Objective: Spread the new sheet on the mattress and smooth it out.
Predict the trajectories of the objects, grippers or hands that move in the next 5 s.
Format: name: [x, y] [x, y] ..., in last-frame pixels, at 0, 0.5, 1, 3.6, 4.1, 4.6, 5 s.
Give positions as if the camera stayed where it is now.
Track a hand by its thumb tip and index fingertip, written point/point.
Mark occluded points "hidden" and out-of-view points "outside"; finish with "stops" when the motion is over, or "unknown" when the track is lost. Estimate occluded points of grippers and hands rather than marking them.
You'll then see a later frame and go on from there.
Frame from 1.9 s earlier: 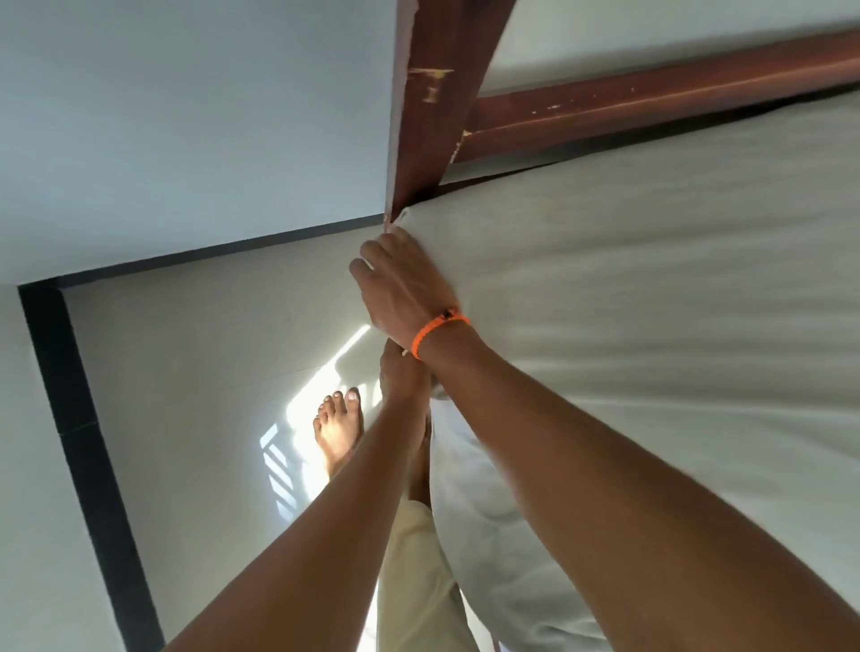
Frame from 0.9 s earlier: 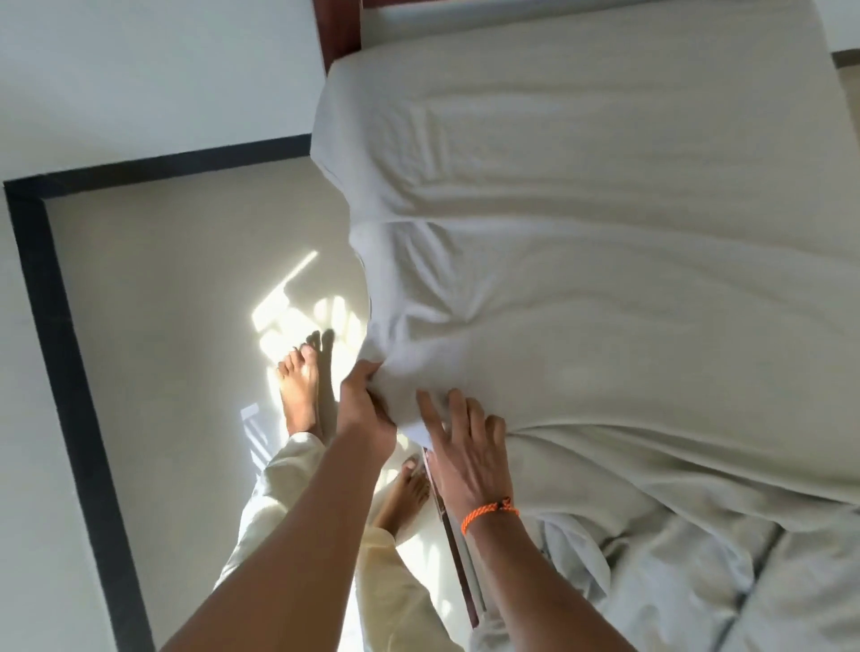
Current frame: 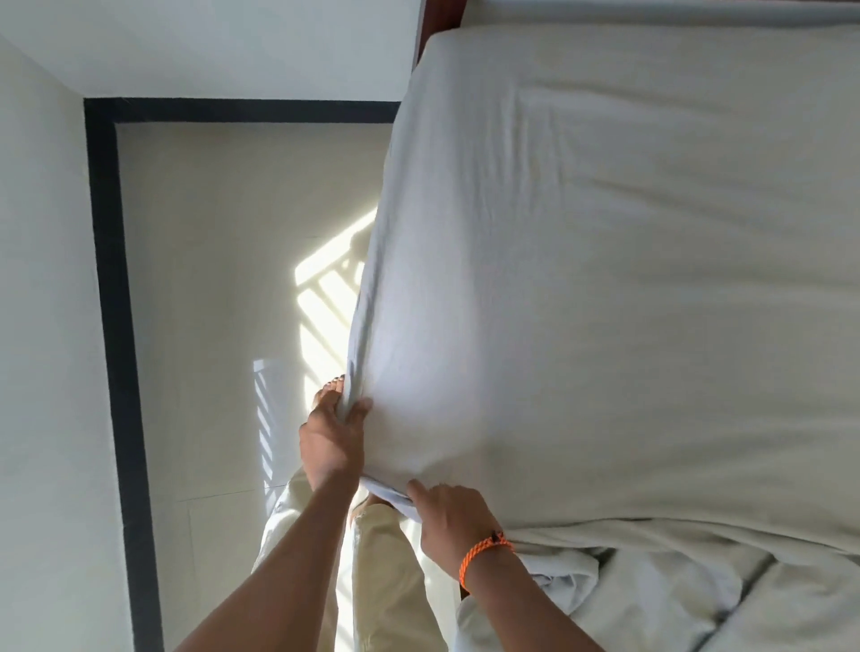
light grey bed sheet: [618, 363] [606, 319] [598, 276] [565, 225] [555, 246] [545, 268] [623, 263]
left hand: [369, 401]/[348, 407] [350, 361]/[338, 335] [350, 395]/[353, 390] [421, 170]/[434, 188] unknown
right hand: [435, 530]/[420, 501] [432, 421]/[427, 418] [448, 307]/[437, 284] unknown

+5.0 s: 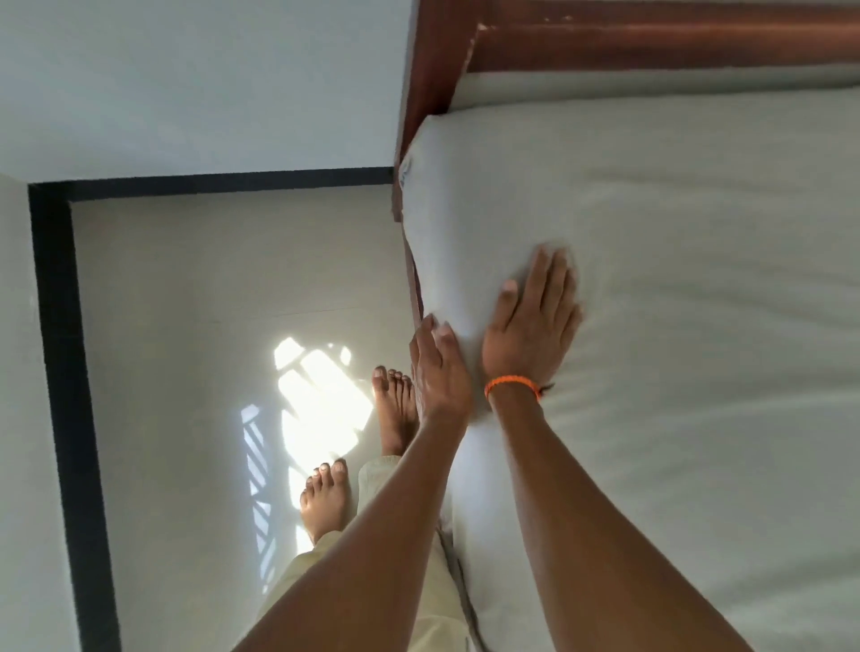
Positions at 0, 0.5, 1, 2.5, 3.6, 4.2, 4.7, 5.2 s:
light grey bed sheet: [658, 403] [696, 579] outside outside [643, 520] [642, 484] [663, 567] outside
left hand: [437, 332]/[430, 318] [491, 577]/[467, 547] outside outside [387, 604]/[383, 571] [349, 559]/[339, 543] [439, 579]/[439, 565] outside
right hand: [518, 285]/[551, 257] [534, 612]/[576, 578] outside outside [462, 558]/[461, 536] [474, 587]/[452, 528] [480, 575]/[469, 560] outside

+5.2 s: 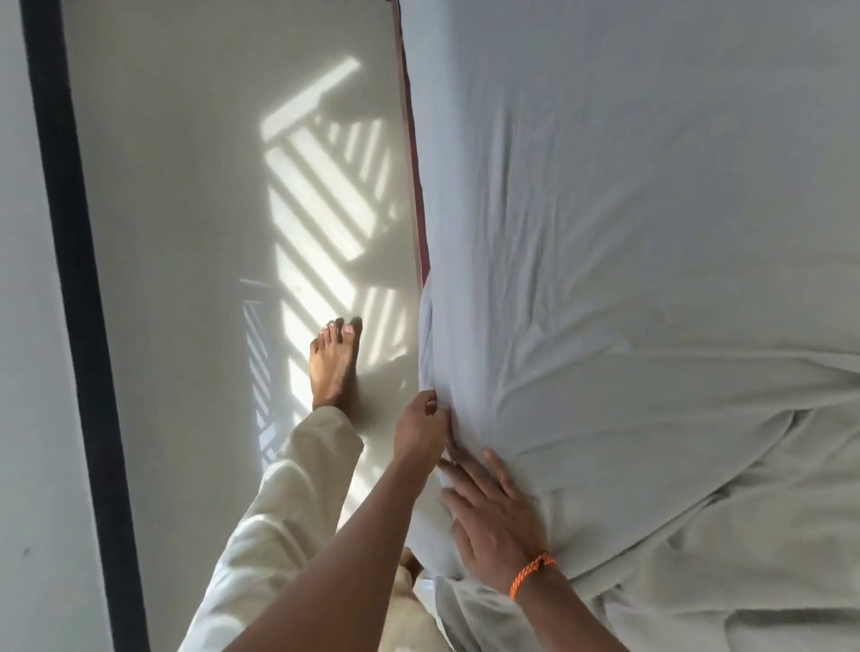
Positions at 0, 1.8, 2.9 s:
light grey bed sheet: [632, 336] [605, 323] [670, 430]
left hand: [456, 417]/[459, 405] [359, 448]/[352, 441] unknown
right hand: [461, 517]/[447, 493] [456, 412]/[443, 391] [476, 560]/[465, 516]

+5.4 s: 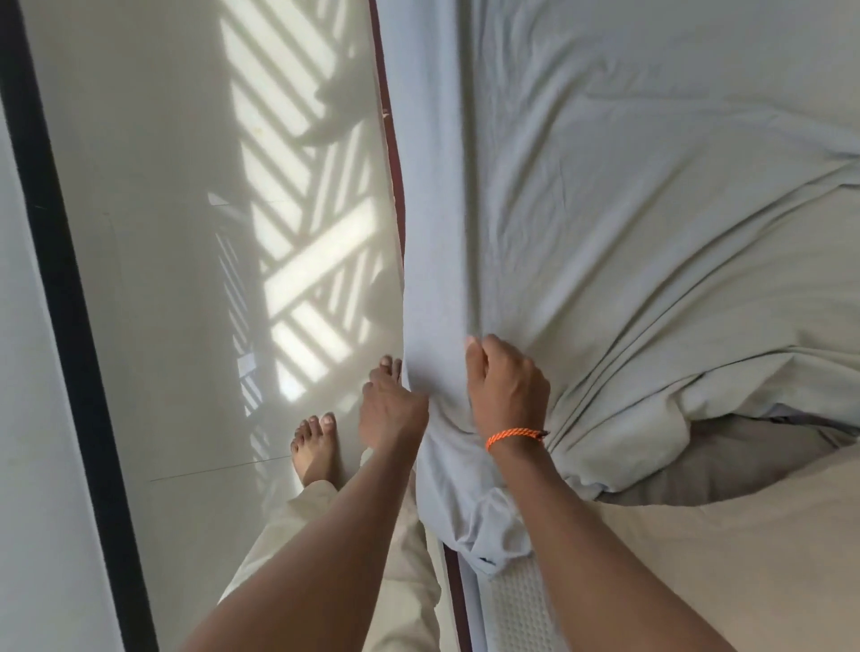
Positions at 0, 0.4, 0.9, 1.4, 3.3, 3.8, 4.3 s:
light grey bed sheet: [618, 215] [600, 206] [605, 164] [568, 193] [642, 244] [653, 243] [606, 306]
left hand: [412, 380]/[393, 375] [409, 329]/[412, 338] [412, 324]/[408, 331] unknown
right hand: [475, 344]/[485, 368] [461, 283]/[465, 299] [432, 278]/[423, 280] [412, 327]/[404, 305] unknown

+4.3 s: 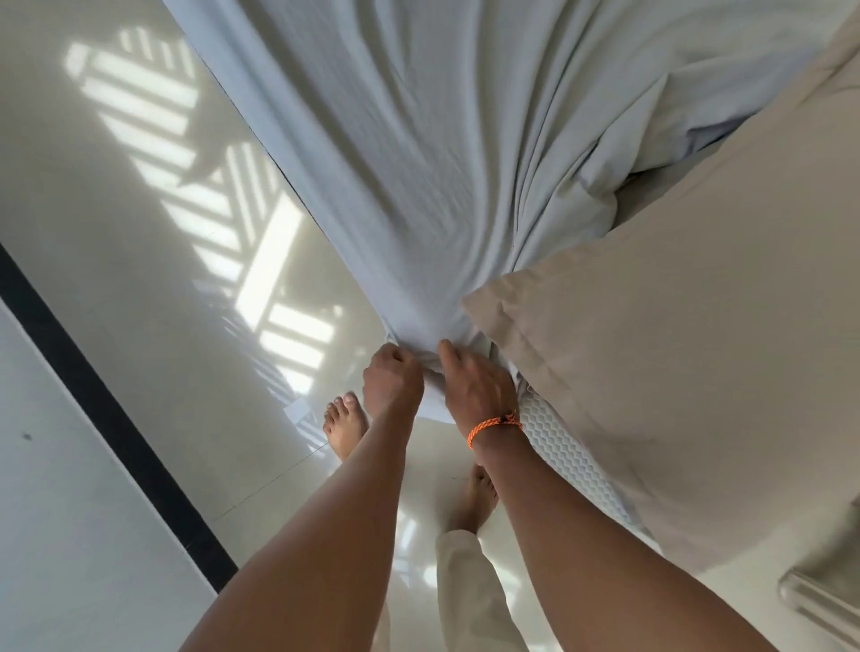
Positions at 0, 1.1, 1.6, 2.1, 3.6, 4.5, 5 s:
light grey bed sheet: [457, 121] [474, 133] [466, 72] outside stops
left hand: [397, 353]/[409, 365] [445, 395]/[443, 404] [420, 381]/[424, 381] [542, 379]/[558, 373] outside outside outside

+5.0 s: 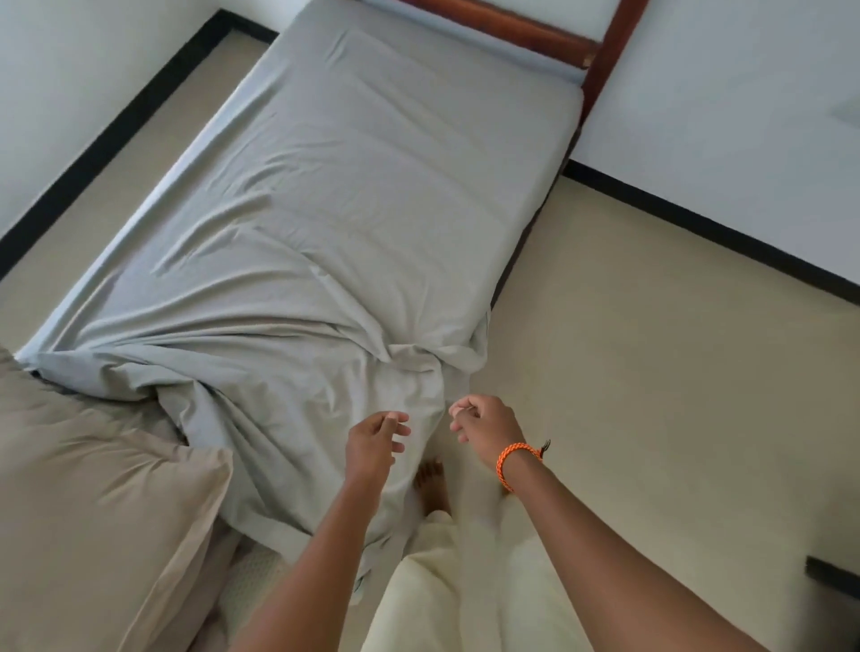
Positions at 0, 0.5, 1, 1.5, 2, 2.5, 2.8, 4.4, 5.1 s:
light grey bed sheet: [329, 242] [336, 281] [325, 309] [330, 309] [336, 305] [335, 313] [330, 321] [331, 344] [344, 334]
left hand: [390, 419]/[407, 422] [373, 399]/[346, 417] [353, 422]/[359, 428] [324, 492]/[328, 507] [325, 494]/[334, 507] [369, 448]/[369, 457] [422, 401]/[428, 415] [421, 449]/[425, 435] [346, 498]/[328, 523]
right hand: [461, 414]/[451, 420] [422, 388]/[428, 382] [428, 389]/[431, 401] [418, 459]/[420, 463] [373, 494]/[366, 493] [395, 466]/[391, 472] [436, 426]/[437, 436] [447, 374]/[441, 382] [359, 509]/[363, 487]

